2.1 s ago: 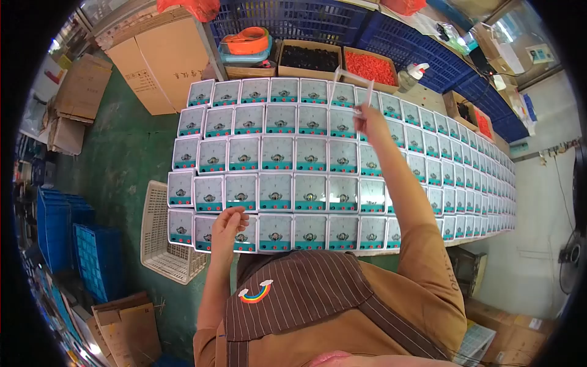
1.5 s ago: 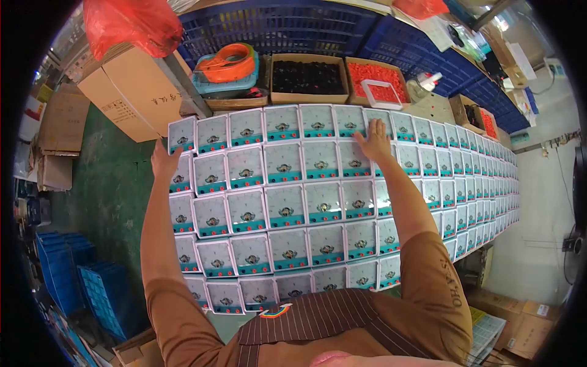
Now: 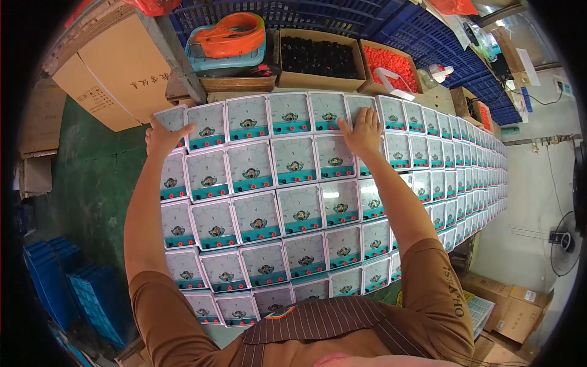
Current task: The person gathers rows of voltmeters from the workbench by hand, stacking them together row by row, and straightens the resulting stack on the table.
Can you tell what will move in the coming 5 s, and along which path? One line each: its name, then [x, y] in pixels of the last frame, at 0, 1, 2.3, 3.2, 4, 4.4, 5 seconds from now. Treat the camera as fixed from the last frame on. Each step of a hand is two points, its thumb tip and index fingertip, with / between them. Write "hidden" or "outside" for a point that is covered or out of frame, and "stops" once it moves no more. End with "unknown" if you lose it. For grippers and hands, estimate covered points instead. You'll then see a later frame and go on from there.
row of teal and white voltmeters: [269, 115] [260, 113] [276, 91] stops
row of teal and white voltmeters: [271, 161] [271, 161] [271, 161] [262, 158] [269, 116] [273, 113] [273, 113]
row of teal and white voltmeters: [277, 212] [277, 212] [277, 212] [277, 212] [277, 212] [279, 212] [272, 201]
left hand: [192, 128]/[150, 115] [186, 128]/[144, 123] [162, 159]/[130, 150] [182, 177]/[142, 172] [155, 116]/[149, 133] [184, 224]/[153, 209] [190, 220]/[149, 210]
right hand: [338, 122]/[368, 107] [338, 114]/[374, 105] [357, 139]/[373, 113] [344, 152]/[381, 135] [370, 94]/[382, 106] [344, 218]/[366, 190] [350, 193]/[388, 173]

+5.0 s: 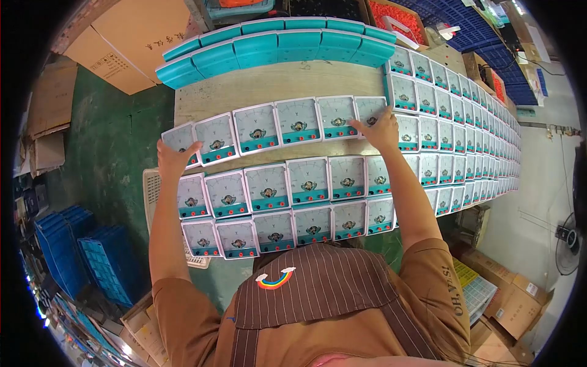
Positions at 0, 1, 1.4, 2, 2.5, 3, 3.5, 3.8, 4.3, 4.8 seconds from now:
row of teal and white voltmeters: [277, 124] [281, 53] stops
row of teal and white voltmeters: [287, 183] [287, 183] [278, 164] [274, 153] [278, 121] [282, 70] stops
row of teal and white voltmeters: [293, 228] [293, 228] [293, 228] [293, 228] [293, 228] [293, 228] [283, 213] [271, 172] [272, 169] [280, 141]
left hand: [199, 145]/[161, 141] [161, 114]/[149, 117] [203, 183]/[164, 174] [200, 178]/[163, 172] [200, 140]/[165, 137] [152, 123]/[145, 120] [206, 217]/[166, 202] [201, 201]/[164, 202] [201, 202]/[162, 204] [204, 156]/[164, 155]
right hand: [354, 123]/[392, 108] [382, 103]/[393, 87] [328, 155]/[346, 129] [352, 148]/[390, 133] [358, 115]/[392, 107] [383, 101]/[399, 84] [332, 212]/[345, 193] [319, 152]/[328, 132] [346, 150]/[389, 128] [353, 135]/[390, 116]

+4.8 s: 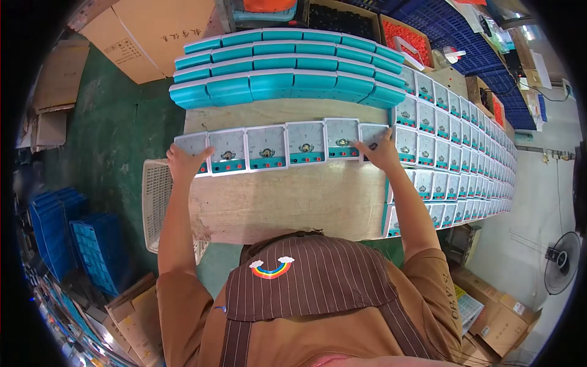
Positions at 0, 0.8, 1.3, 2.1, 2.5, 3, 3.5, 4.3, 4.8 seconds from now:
row of teal and white voltmeters: [285, 145] [297, 93] stops
row of teal and white voltmeters: [443, 215] [443, 215] [443, 215] [415, 223] [408, 222] [350, 220] [306, 160] [301, 111] [301, 111]
left hand: [213, 151]/[174, 146] [177, 116]/[170, 115] [390, 230]/[378, 214] [373, 229]/[344, 217] [368, 226]/[336, 213] [284, 211]/[249, 189] [210, 165]/[181, 148] [174, 125]/[151, 129] [407, 194]/[390, 174]
right hand: [355, 146]/[391, 131] [449, 153]/[450, 146] [471, 211]/[478, 206] [442, 227]/[457, 213] [443, 224]/[460, 216] [404, 239]/[425, 224] [361, 171]/[396, 156] [428, 150]/[434, 137] [466, 180]/[477, 180]

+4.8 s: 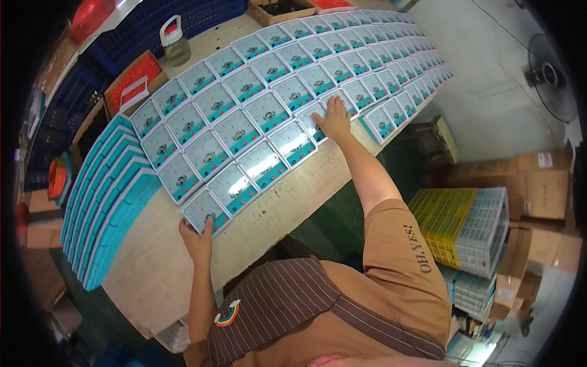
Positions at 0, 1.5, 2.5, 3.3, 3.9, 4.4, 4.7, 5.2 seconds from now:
row of teal and white voltmeters: [276, 152] [191, 270] [140, 230] [124, 237] stops
row of teal and white voltmeters: [250, 121] [250, 121] [250, 121] [252, 126] [237, 204] [231, 217] [218, 233] [173, 261]
left hand: [212, 219]/[186, 216] [147, 310]/[133, 308] [92, 286]/[86, 294] [232, 177]/[196, 157] [214, 262]/[185, 249] [177, 270]/[152, 280] [171, 281]/[146, 290] [132, 306]/[121, 307]
right hand: [315, 111]/[336, 94] [222, 256]/[231, 216] [150, 188]/[163, 166] [289, 94]/[309, 72] [275, 176]/[288, 139] [285, 175]/[310, 140] [259, 201]/[280, 162] [192, 243]/[199, 212]

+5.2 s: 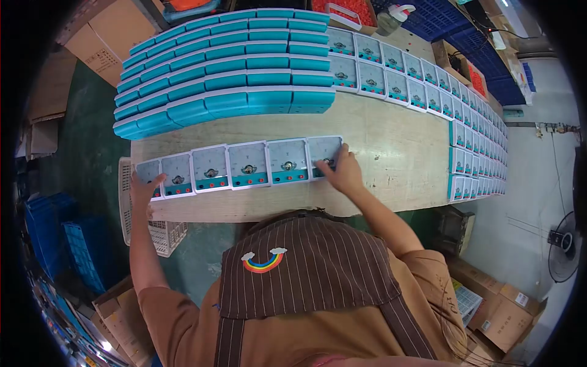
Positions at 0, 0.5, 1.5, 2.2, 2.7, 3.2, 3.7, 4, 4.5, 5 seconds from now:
row of teal and white voltmeters: [240, 165] [219, 126] [215, 123] stops
row of teal and white voltmeters: [385, 83] [385, 83] [396, 91] [392, 118] [359, 162] [350, 163] [319, 170] [258, 172] [213, 142] [226, 139]
left hand: [158, 175]/[137, 167] [128, 126]/[106, 134] [370, 101]/[359, 68] [387, 159]/[371, 126] [317, 204]/[305, 176] [294, 180]/[242, 178] [252, 187]/[202, 183] [187, 186]/[150, 183] [123, 139]/[115, 147] [368, 78]/[365, 50]
right hand: [320, 166]/[345, 148] [342, 102]/[337, 111] [427, 97]/[448, 97] [426, 115]/[441, 103] [391, 168]/[422, 150] [406, 165]/[435, 153] [386, 167]/[410, 152] [343, 179]/[366, 158] [328, 113]/[330, 130] [430, 101]/[424, 99]

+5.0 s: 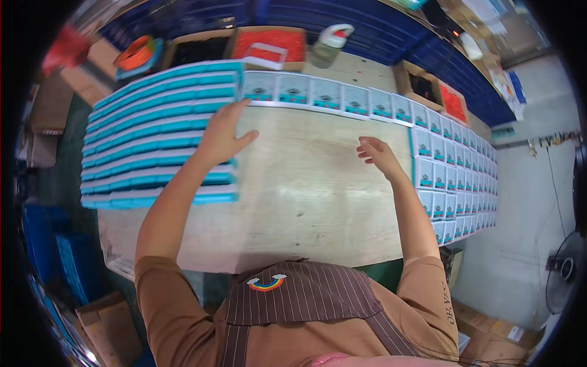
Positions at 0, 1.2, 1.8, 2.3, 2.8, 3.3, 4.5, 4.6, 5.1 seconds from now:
row of teal and white voltmeters: [341, 97] [341, 160] [266, 230] [265, 229] [265, 228] [189, 236] [164, 208] [163, 203] [163, 203]
left hand: [253, 134]/[248, 101] [322, 232]/[313, 198] [213, 271]/[208, 249] [212, 267]/[200, 246] [199, 243]/[164, 234] [136, 241]/[115, 235] [89, 213]/[83, 208] [100, 220]/[92, 216] [375, 228]/[373, 208]
right hand: [362, 142]/[359, 140] [376, 142]/[392, 113] [335, 249]/[348, 211] [342, 236]/[347, 195] [345, 222]/[377, 204] [256, 247]/[283, 220] [275, 225]/[286, 215] [311, 244]/[313, 233] [485, 332]/[485, 331]

